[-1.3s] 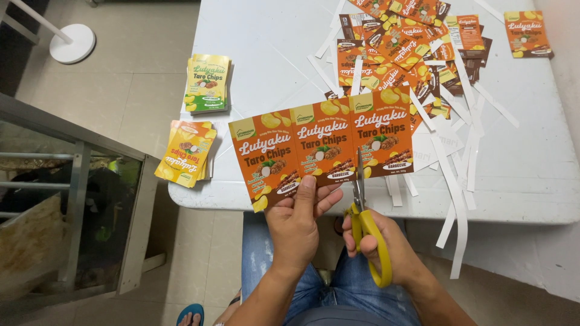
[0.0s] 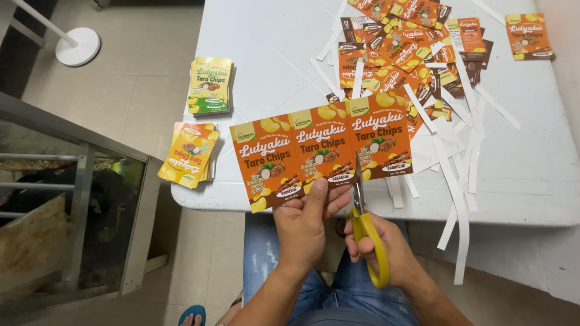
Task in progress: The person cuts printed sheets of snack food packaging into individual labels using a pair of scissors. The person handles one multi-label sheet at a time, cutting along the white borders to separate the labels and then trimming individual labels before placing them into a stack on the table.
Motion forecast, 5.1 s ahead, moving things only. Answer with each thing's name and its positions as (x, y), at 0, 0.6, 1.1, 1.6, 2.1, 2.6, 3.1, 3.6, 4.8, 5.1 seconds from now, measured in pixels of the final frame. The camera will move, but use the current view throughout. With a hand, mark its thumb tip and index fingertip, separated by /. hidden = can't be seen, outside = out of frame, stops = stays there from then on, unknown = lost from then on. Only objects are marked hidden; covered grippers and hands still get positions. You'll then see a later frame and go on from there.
yellow-handled scissors: (363, 223) (361, 222) (368, 221) (369, 222) (375, 220) (375, 192) (415, 183) (360, 239) stops
orange taro chips label sheet: (323, 149) (321, 149) (335, 165) (336, 165) (339, 174) (313, 168) (330, 167) (339, 152) (340, 154) (343, 160)
single orange taro chips label: hidden hidden hidden hidden hidden (395, 104) (402, 65) stops
left hand: (324, 180)/(337, 184) (323, 181)/(333, 181) (331, 193)/(344, 196) (333, 195)/(342, 196) (337, 202)/(353, 204) (335, 192)/(347, 194) (307, 191)/(313, 186) (315, 178)/(320, 171) (315, 179)/(322, 173) (319, 184)/(327, 180)
right hand: (366, 243)/(346, 234) (357, 238)/(348, 235) (367, 240)/(349, 233) (361, 239)/(351, 232) (366, 234)/(345, 222) (369, 199)/(355, 212) (384, 199)/(389, 195) (368, 265)/(345, 250) (355, 257)/(348, 251) (358, 255)/(348, 250)

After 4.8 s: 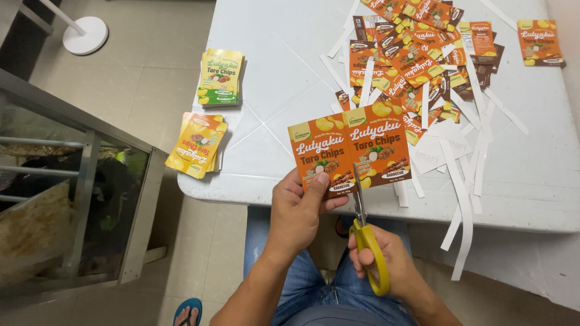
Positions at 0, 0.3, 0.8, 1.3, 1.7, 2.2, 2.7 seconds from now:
yellow-handled scissors: (365, 235) (366, 232) (370, 228) (375, 225) (379, 223) (384, 212) (394, 205)
orange taro chips label sheet: (350, 149) (353, 156) (358, 163) (366, 173) (367, 175) (371, 168) (343, 150)
single orange taro chips label: hidden hidden hidden hidden hidden (400, 160) (413, 49)
left hand: (325, 174)/(331, 168) (328, 179)/(336, 175) (333, 183)/(341, 180) (341, 194)/(348, 189) (344, 195)/(350, 194) (348, 187)/(355, 188) (344, 165)/(342, 156)
right hand: (360, 253)/(351, 247) (363, 251)/(352, 246) (364, 246)/(355, 244) (374, 243)/(355, 238) (378, 239)/(356, 237) (377, 222)/(352, 216) (407, 219)/(374, 227)

